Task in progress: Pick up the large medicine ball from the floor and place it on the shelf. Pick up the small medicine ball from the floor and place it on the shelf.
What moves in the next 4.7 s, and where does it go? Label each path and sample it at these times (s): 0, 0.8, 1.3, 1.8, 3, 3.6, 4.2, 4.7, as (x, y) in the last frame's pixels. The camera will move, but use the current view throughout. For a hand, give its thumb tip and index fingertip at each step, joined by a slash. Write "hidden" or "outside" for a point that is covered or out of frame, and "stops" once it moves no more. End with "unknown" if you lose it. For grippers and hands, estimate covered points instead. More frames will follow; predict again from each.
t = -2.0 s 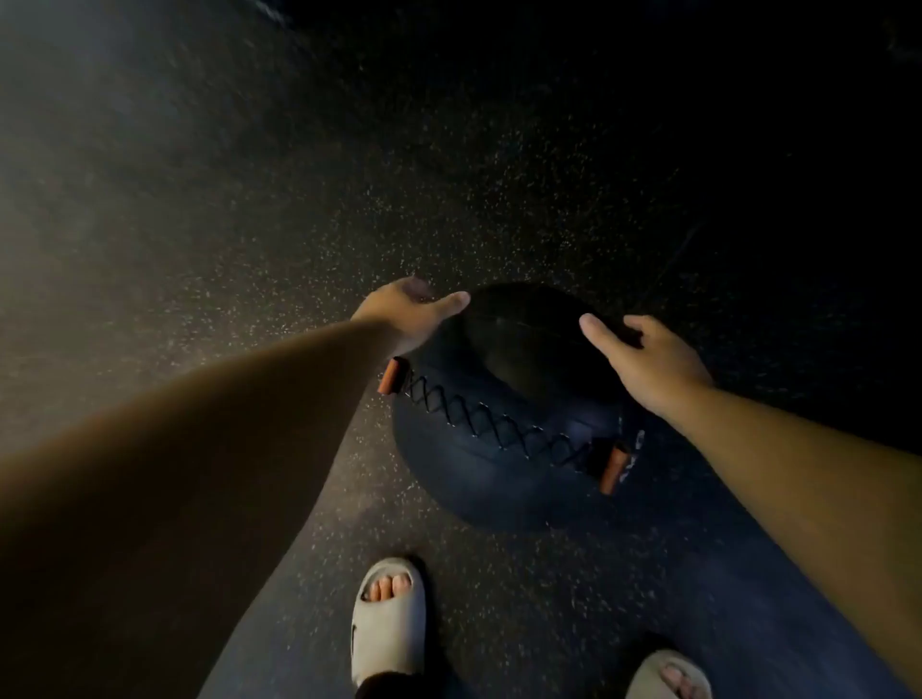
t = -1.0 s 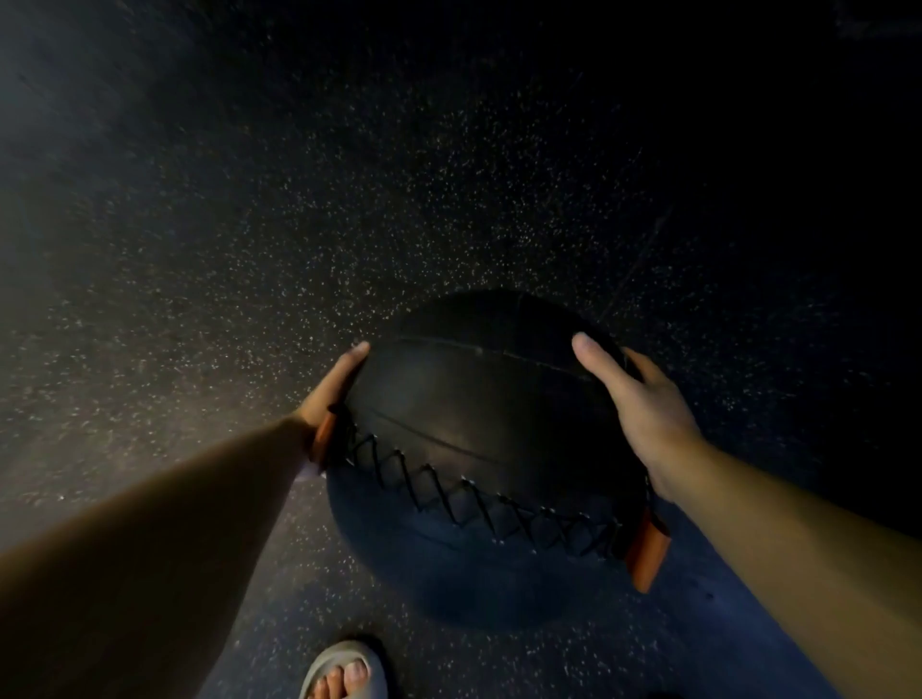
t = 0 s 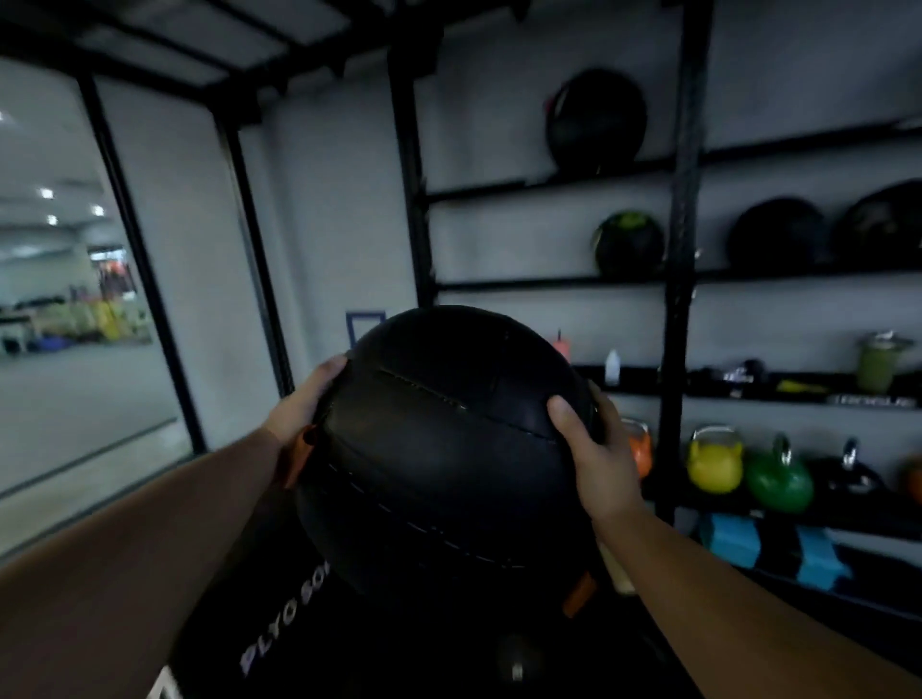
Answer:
large black medicine ball with orange tabs: (449, 461) (496, 205) (520, 219) (525, 234) (539, 240) stops
left hand: (345, 362)/(371, 386) (420, 159)/(436, 184) (470, 190)/(485, 200) (483, 211)/(495, 221) (536, 231)/(520, 214) (535, 252)/(523, 242) (489, 284)/(485, 282) (521, 317)/(519, 315)
right hand: (548, 403)/(566, 377) (544, 144)/(565, 131) (548, 177)/(571, 163) (542, 201)/(567, 191) (541, 212)/(552, 202) (551, 243)/(565, 229) (513, 279)/(531, 276) (547, 323)/(568, 324)

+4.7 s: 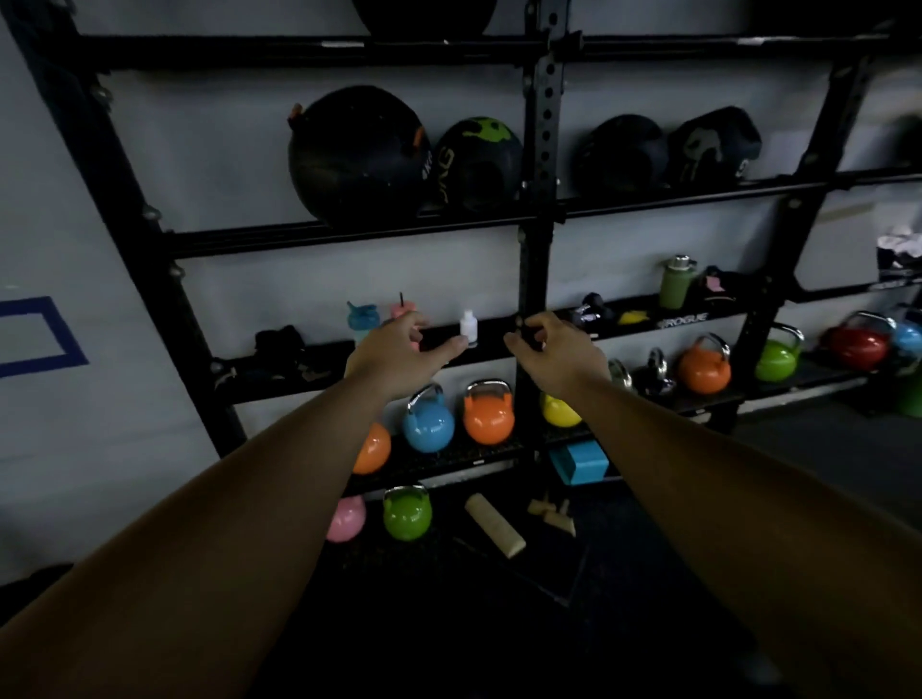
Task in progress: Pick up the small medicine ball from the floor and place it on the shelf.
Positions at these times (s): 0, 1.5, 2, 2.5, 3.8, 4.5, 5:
small black medicine ball: hidden (455, 692) (455, 692) (450, 689) (212, 150) (221, 183) (225, 205)
left hand: (484, 341)/(448, 324) (451, 593)/(432, 602) (432, 652)/(421, 671) (436, 663)/(437, 681) (170, 89)/(167, 110) (192, 145)/(188, 155) (206, 167)/(203, 174)
right hand: (517, 338)/(535, 328) (464, 607)/(478, 595) (451, 662)/(472, 650) (446, 664)/(461, 657) (200, 88)/(254, 83) (213, 147)/(243, 146) (207, 171)/(237, 158)

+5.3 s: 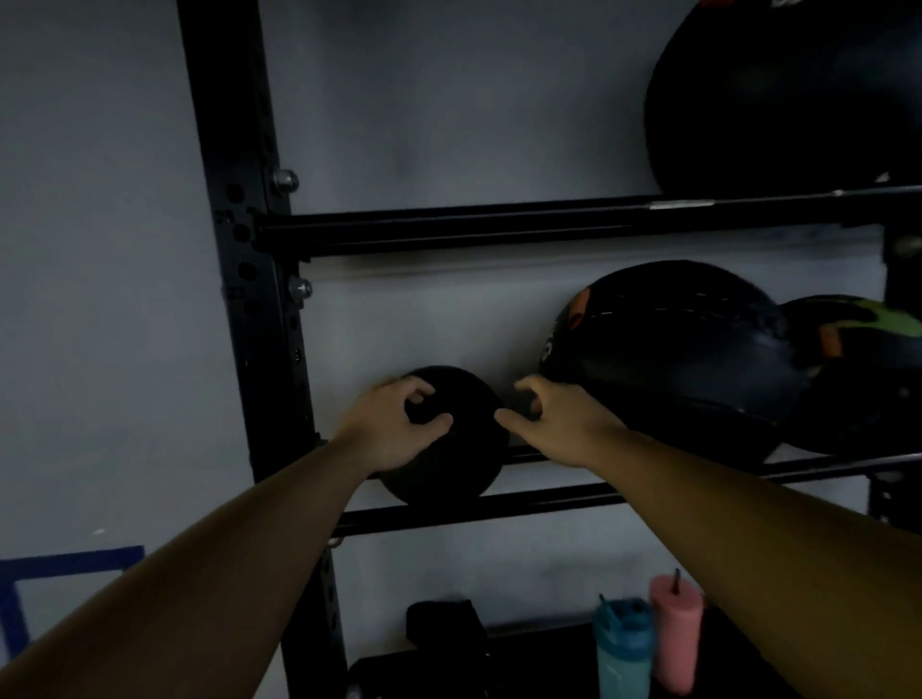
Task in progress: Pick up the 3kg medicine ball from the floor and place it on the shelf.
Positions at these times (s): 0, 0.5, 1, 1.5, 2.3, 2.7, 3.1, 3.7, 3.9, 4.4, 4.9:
left hand: (454, 418)/(437, 394) outside unknown

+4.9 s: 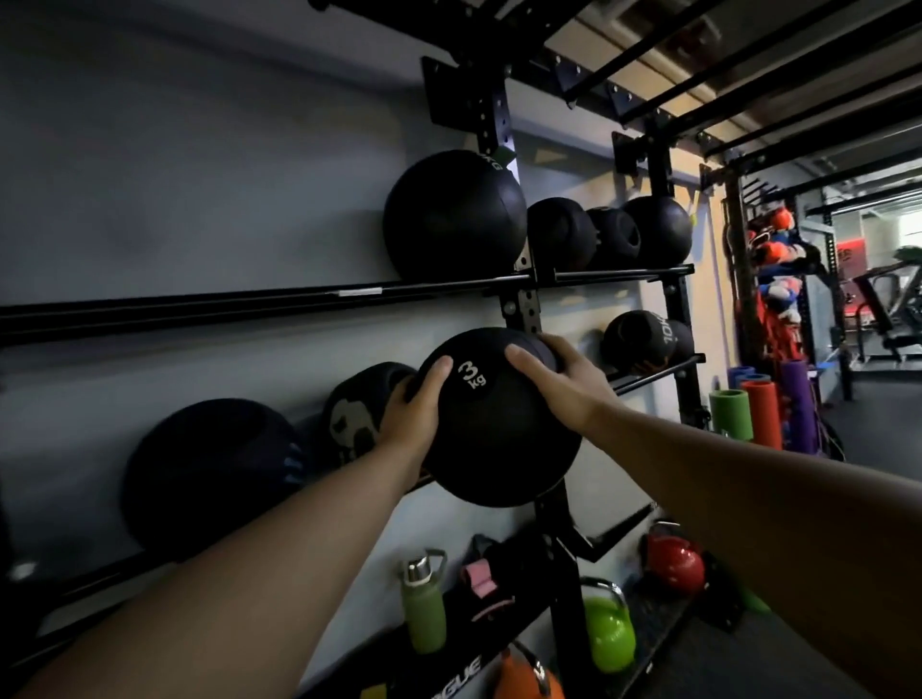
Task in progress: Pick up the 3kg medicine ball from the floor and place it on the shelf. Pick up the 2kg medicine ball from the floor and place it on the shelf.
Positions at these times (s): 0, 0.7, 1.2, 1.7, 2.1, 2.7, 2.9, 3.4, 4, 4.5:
black 3kg medicine ball: (496, 417) (509, 387) (489, 401) stops
left hand: (455, 359)/(452, 373) (493, 360)/(468, 369) (503, 380)/(463, 371) (517, 392)/(473, 378) (551, 394)/(528, 391) (702, 442)/(663, 418) (859, 529)/(770, 489) unknown
right hand: (514, 346)/(532, 332) (518, 353)/(522, 343) (493, 369)/(487, 362) (513, 374)/(505, 365) (557, 382)/(561, 376) (850, 433)/(878, 422) outside unknown

